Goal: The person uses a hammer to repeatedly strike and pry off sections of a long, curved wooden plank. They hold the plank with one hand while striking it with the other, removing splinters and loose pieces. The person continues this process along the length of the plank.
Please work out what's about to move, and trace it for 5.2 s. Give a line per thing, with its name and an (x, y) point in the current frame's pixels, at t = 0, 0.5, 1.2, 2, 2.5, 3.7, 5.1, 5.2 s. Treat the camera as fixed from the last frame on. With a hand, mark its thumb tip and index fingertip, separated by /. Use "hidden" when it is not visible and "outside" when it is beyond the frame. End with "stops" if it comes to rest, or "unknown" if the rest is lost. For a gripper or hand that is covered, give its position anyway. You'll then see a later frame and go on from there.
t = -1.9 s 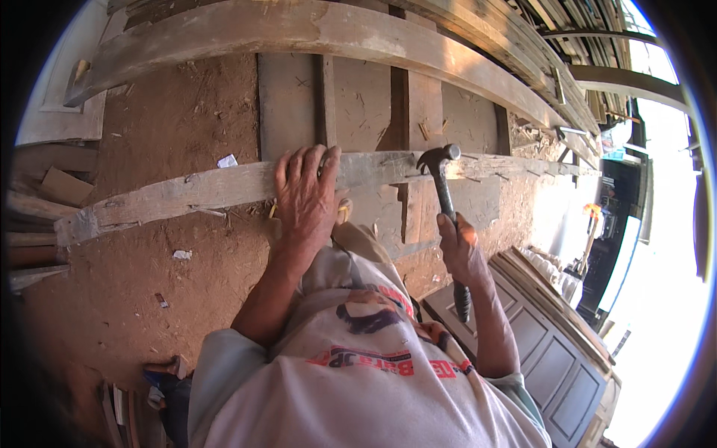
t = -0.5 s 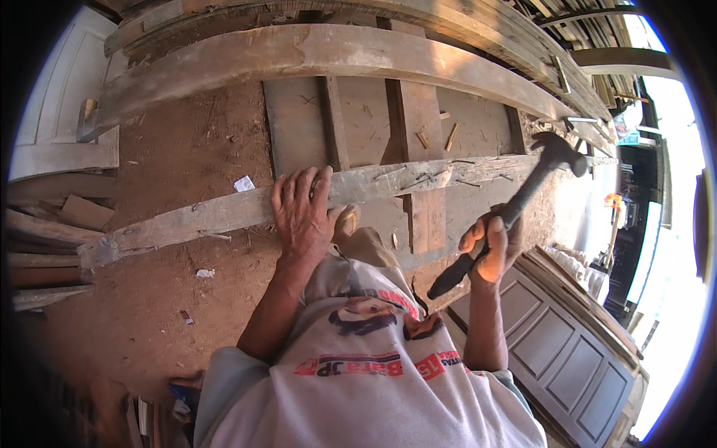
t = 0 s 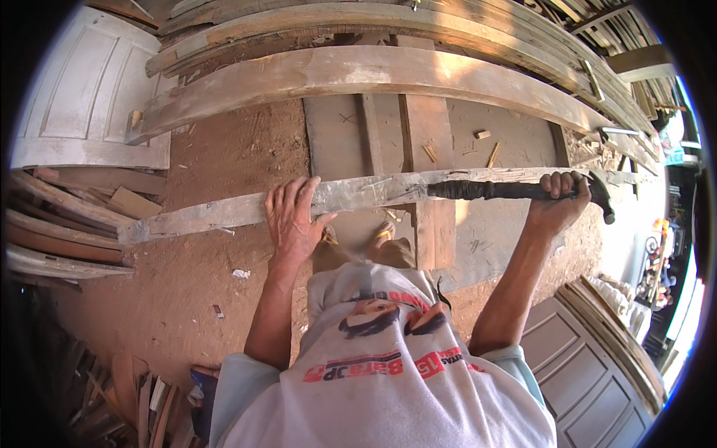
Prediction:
claw hammer with black wrapped handle: (527, 190) (491, 178) (499, 216) (430, 299) (506, 310) (427, 239) (446, 234) (450, 225)
right hand: (583, 178)/(573, 179) (536, 153)/(527, 160) (556, 207)/(539, 216) (447, 310)/(434, 304) (562, 322)/(547, 304) (417, 227)/(426, 241) (439, 213)/(443, 239) (444, 203)/(448, 229)

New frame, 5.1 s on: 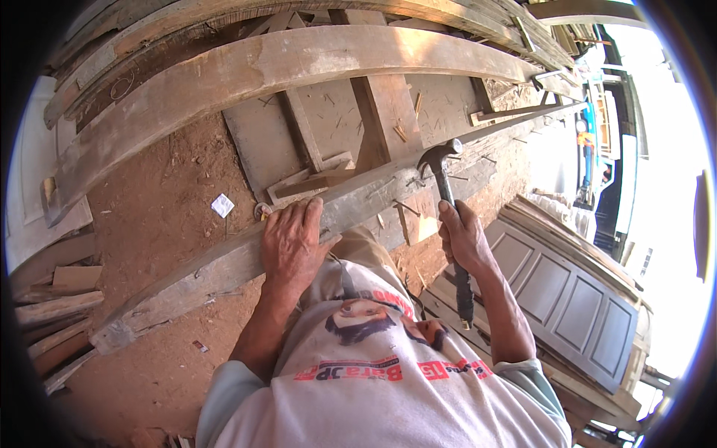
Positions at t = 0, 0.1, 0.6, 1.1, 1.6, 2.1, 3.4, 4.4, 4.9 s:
claw hammer with black wrapped handle: (451, 218) (460, 213) (446, 226) (452, 228) (459, 224) (513, 228) (509, 224) (450, 148) (479, 169)
left hand: (333, 239)/(317, 200) (333, 238)/(318, 199) (331, 241)/(318, 200) (332, 239)/(318, 200) (330, 241)/(318, 201) (321, 236)/(307, 195) (465, 233)/(466, 186) (380, 211)/(351, 182) (373, 221)/(359, 182)
right hand: (443, 201)/(446, 222) (454, 195)/(454, 214) (439, 215)/(438, 235) (451, 214)/(444, 235) (461, 213)/(451, 232) (509, 224)/(494, 222) (483, 227)/(497, 203) (457, 87)/(456, 109) (492, 128)/(488, 139)

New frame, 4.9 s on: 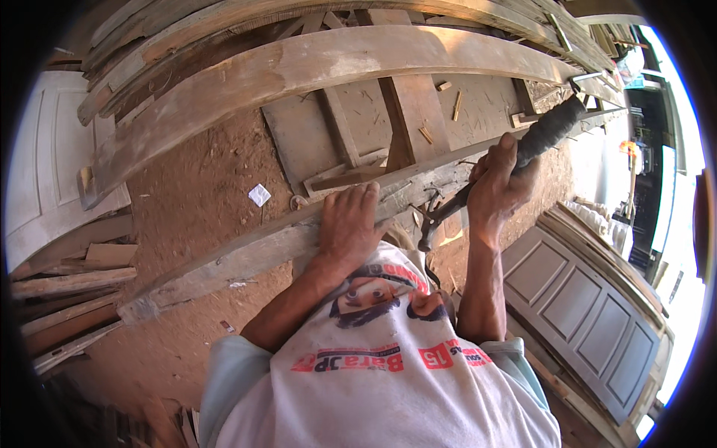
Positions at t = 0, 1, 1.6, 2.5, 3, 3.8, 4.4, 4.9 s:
claw hammer with black wrapped handle: (493, 177) (502, 171) (515, 184) (477, 145) (509, 163) (516, 175) (514, 186) (523, 190)
right hand: (507, 135)/(505, 146) (549, 137)/(522, 140) (541, 154)/(521, 163) (465, 90)/(467, 104) (496, 157)/(487, 150) (558, 140)/(538, 148) (564, 169)/(542, 169) (575, 172)/(551, 171)

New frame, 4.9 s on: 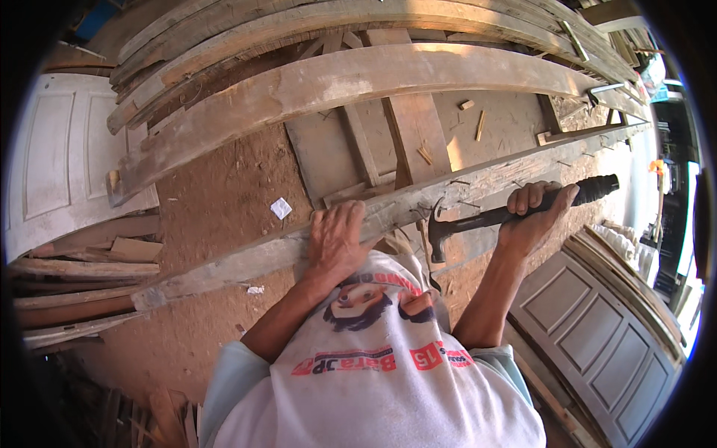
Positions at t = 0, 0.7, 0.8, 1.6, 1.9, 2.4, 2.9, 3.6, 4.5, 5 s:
claw hammer with black wrapped handle: (515, 211) (508, 199) (507, 197) (504, 193) (506, 209) (535, 219) (546, 231) (551, 220) (552, 200) (579, 249)
left hand: (376, 236)/(361, 203) (380, 238)/(363, 206) (379, 238)/(362, 206) (307, 271)/(275, 250) (337, 289)/(314, 274) (362, 283)/(346, 267) (367, 266)/(359, 255) (364, 257)/(361, 249) (374, 228)/(359, 189) (374, 230)/(362, 198)
right hand: (575, 188)/(547, 188) (551, 162)/(527, 170) (543, 155)/(522, 166) (548, 155)/(521, 167) (565, 186)/(535, 183) (590, 190)/(567, 192) (603, 229)/(580, 212) (535, 221)/(517, 177) (624, 176)/(609, 187) (657, 273)/(645, 271)

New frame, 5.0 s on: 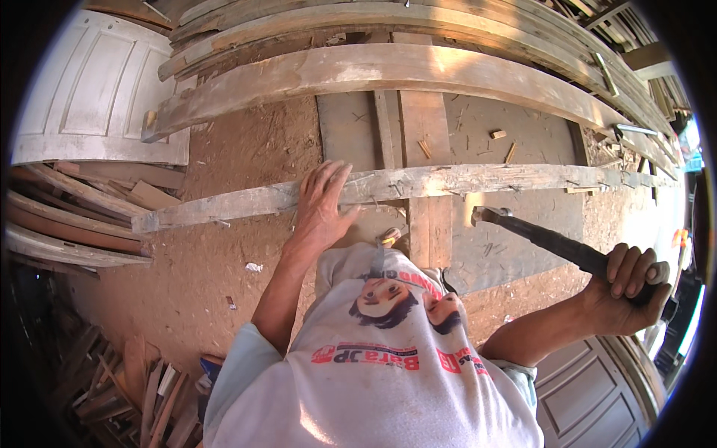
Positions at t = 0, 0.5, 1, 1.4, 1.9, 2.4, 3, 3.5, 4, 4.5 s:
claw hammer with black wrapped handle: (566, 249) (489, 237) (435, 275) (263, 222) (171, 227) (250, 199) (235, 213) (420, 186) (405, 164) (385, 147)
left hand: (355, 204)/(347, 168) (341, 242)/(337, 236) (282, 222)/(277, 213) (256, 201)/(253, 193) (224, 203)/(219, 195) (271, 223)/(262, 191) (211, 207)/(256, 208) (381, 278)/(389, 262) (320, 275)/(315, 267) (327, 276)/(318, 265)
right hand: (665, 289)/(649, 282) (539, 226)/(529, 230) (528, 347)/(512, 267) (249, 248)/(314, 183) (152, 243)/(154, 223) (258, 177)/(269, 136) (347, 229)/(345, 227) (516, 175)/(513, 173) (472, 99)/(471, 104) (425, 82)/(437, 97)

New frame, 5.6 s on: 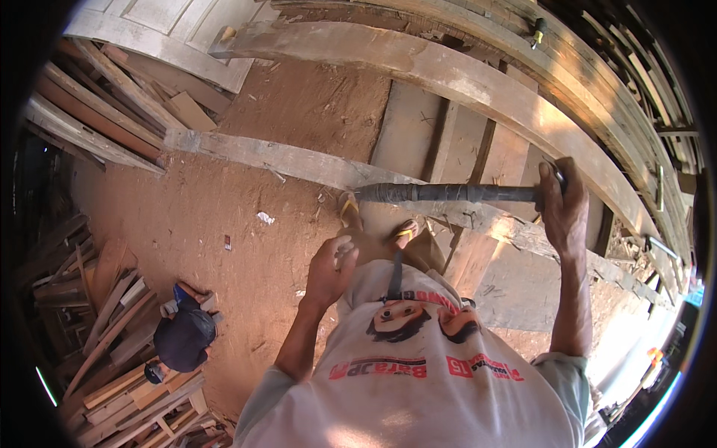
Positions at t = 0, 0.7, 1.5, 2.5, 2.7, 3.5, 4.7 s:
claw hammer with black wrapped handle: (465, 193) (456, 211) (441, 246) (476, 263) (437, 247) (439, 265) (355, 198)
left hand: (357, 253)/(349, 237) (342, 199)/(326, 170) (346, 214)/(332, 170) (337, 193)/(328, 154) (354, 211)/(349, 166) (341, 253)/(352, 215) (279, 182)/(298, 151)
right hand: (541, 160)/(544, 176) (542, 207)/(540, 219) (528, 271)/(537, 269) (541, 309)/(529, 317) (505, 303)/(501, 310) (396, 258)/(425, 239) (316, 190)/(325, 209)

